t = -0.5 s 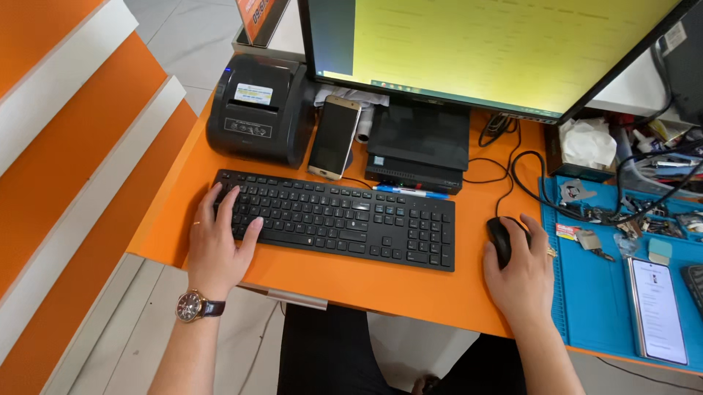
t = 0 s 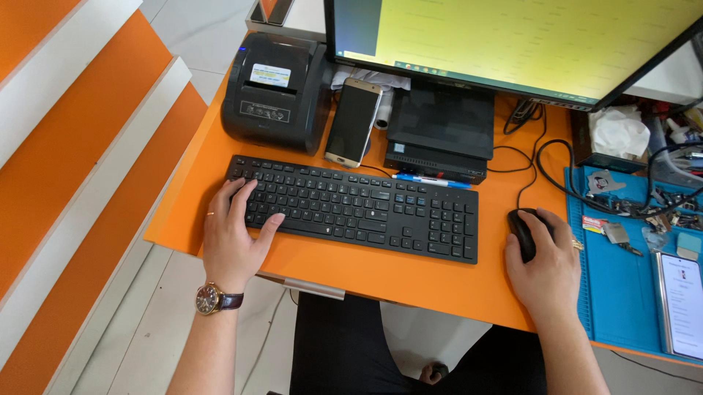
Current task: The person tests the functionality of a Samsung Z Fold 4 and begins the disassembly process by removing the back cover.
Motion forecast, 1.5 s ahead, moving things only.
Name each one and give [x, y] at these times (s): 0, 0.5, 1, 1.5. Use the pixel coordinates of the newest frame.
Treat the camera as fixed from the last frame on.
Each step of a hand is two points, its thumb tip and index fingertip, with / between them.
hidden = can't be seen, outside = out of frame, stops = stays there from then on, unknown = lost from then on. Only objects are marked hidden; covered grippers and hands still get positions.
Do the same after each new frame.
left hand: [280, 219]/[256, 188] [282, 224]/[258, 193] [294, 232]/[286, 203] [295, 218]/[270, 180]
right hand: [512, 242]/[523, 218] [436, 258]/[444, 238] [320, 235]/[326, 218] [307, 258]/[315, 233]

